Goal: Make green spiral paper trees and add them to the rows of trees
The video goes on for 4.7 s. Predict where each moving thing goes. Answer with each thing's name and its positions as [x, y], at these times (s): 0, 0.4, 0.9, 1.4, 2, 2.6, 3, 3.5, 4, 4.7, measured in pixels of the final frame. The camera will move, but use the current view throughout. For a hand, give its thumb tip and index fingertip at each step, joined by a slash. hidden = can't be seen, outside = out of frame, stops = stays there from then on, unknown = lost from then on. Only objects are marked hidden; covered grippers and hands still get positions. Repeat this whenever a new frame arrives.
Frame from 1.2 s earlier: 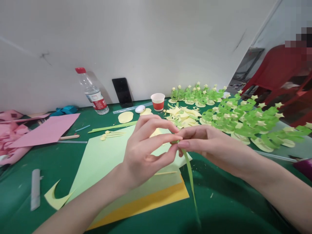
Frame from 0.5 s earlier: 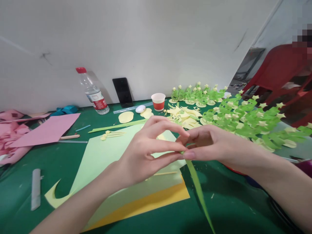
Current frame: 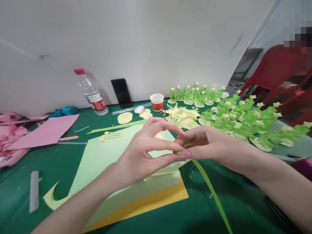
green paper strip: [207, 181] [197, 174] [195, 172] [194, 170] [174, 153] [176, 156] [173, 154] [169, 154] [165, 162] [182, 176]
left hand: [183, 155]/[188, 160] [182, 153]/[178, 160] [179, 152]/[181, 157] [180, 154]/[181, 163] [174, 149]/[173, 157] [180, 155]/[183, 166] [182, 152]/[172, 162] [172, 154]/[171, 163] [168, 161]/[173, 170] [175, 167]/[175, 178]
right hand: [173, 157]/[172, 160] [172, 158]/[170, 159] [172, 158]/[170, 160] [171, 159]/[171, 162] [172, 158]/[171, 160] [172, 160]/[174, 162] [168, 160]/[171, 163] [169, 168]/[166, 163] [165, 165]/[163, 169] [168, 176]/[170, 176]

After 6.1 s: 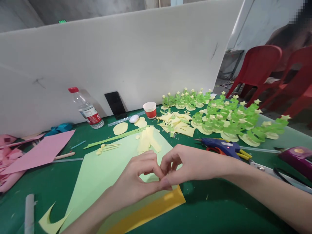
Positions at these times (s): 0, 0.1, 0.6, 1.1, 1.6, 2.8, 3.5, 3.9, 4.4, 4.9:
green paper strip: hidden hidden [162, 169] [159, 164] [160, 158] [163, 151] [164, 156] [167, 148] [165, 155] [172, 144]
left hand: [175, 179]/[162, 189] [174, 175]/[154, 184] [165, 166]/[169, 173] [158, 162]/[165, 167] [157, 160]/[159, 168] [153, 154]/[158, 151] [154, 154]/[152, 155] [148, 148]/[146, 144] [153, 155]/[147, 155] [148, 149]/[147, 143]
right hand: [157, 187]/[168, 189] [157, 184]/[167, 186] [161, 182]/[161, 179] [154, 169]/[157, 171] [162, 165]/[159, 162] [161, 155]/[153, 154] [158, 160]/[161, 159] [157, 154]/[165, 158] [160, 163]/[164, 164] [167, 151]/[173, 156]

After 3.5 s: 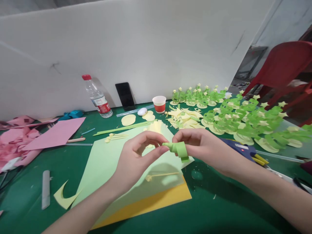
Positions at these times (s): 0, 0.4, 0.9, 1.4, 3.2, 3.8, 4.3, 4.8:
green paper strip: [178, 149] [182, 141] [179, 148] [187, 138] [144, 124] [173, 156] [181, 151] [193, 140]
left hand: [168, 146]/[165, 146] [161, 139]/[161, 135] [166, 147]/[161, 146] [161, 141]/[160, 134] [144, 125]/[140, 128] [171, 149]/[162, 151] [167, 148]/[158, 148] [158, 136]/[159, 134]
right hand: [171, 153]/[175, 152] [171, 146]/[178, 151] [173, 155]/[177, 157] [182, 145]/[188, 150] [208, 185]/[207, 183] [174, 149]/[179, 157] [182, 146]/[191, 152] [193, 134]/[200, 139]

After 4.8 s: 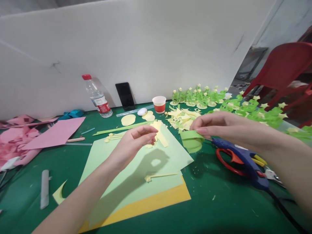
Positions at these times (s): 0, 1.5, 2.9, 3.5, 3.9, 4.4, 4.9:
green paper strip: [192, 140] [173, 141] [174, 124] [226, 98] [184, 127] [178, 148] [173, 151]
left hand: [157, 136]/[159, 134] [164, 148]/[173, 133] [159, 138]/[164, 145] [159, 144]/[163, 148] [162, 148]/[168, 142] [182, 159]/[185, 145] [178, 154]/[180, 149]
right hand: [192, 134]/[199, 140] [189, 123]/[192, 129] [216, 102]/[219, 105] [269, 72]/[279, 76] [210, 111]/[213, 121] [190, 126]/[196, 134] [178, 150]/[181, 159]

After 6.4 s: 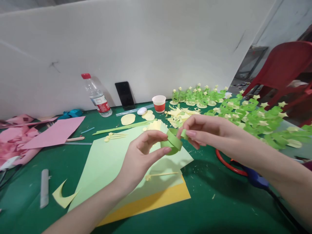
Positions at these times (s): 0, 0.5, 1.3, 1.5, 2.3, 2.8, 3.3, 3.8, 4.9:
green paper strip: [173, 142] [174, 139] [175, 140] [175, 145] [165, 159] [187, 187] [199, 220] [179, 184] [182, 180]
yellow star-topped paper stick: [162, 174] [162, 174] [162, 174] [162, 174] [162, 174] [155, 172] [151, 170] [185, 151] [181, 161]
left hand: [172, 147]/[166, 140] [170, 150]/[167, 143] [172, 161]/[180, 166] [162, 147]/[165, 143] [174, 152]/[171, 153] [198, 198]/[191, 197] outside/[209, 232] [186, 177]/[176, 177] [185, 172]/[183, 170]
right hand: [183, 131]/[187, 141] [181, 128]/[187, 138] [179, 131]/[188, 139] [182, 131]/[189, 140] [170, 149]/[170, 155] [169, 146]/[167, 150] [156, 169]/[156, 171] [180, 143]/[186, 146] [175, 160]/[182, 159]

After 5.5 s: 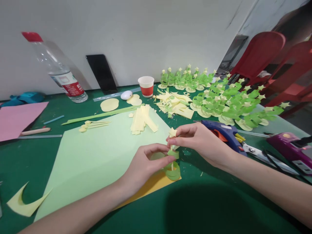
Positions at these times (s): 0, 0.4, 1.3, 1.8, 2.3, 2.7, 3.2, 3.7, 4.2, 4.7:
green paper strip: [172, 166] [171, 166] [168, 163] [168, 157] [168, 157] [167, 157] [168, 153] [167, 156] stops
yellow star-topped paper stick: [172, 147] [171, 148] [169, 144] [169, 143] [169, 144] [168, 144] [165, 144] stops
blue hot glue gun: [226, 133] [226, 133] [226, 133] [226, 133] [233, 130] [238, 128] [227, 122] [210, 130] stops
left hand: [176, 158]/[172, 157] [175, 156]/[170, 154] [174, 154]/[173, 157] [174, 154]/[173, 158] [172, 154]/[170, 157] [172, 154]/[171, 157] [170, 150]/[168, 150] [171, 152]/[171, 154] stops
right hand: [166, 143]/[171, 146] [167, 147]/[171, 147] [170, 146]/[170, 149] [172, 139]/[174, 146] unknown

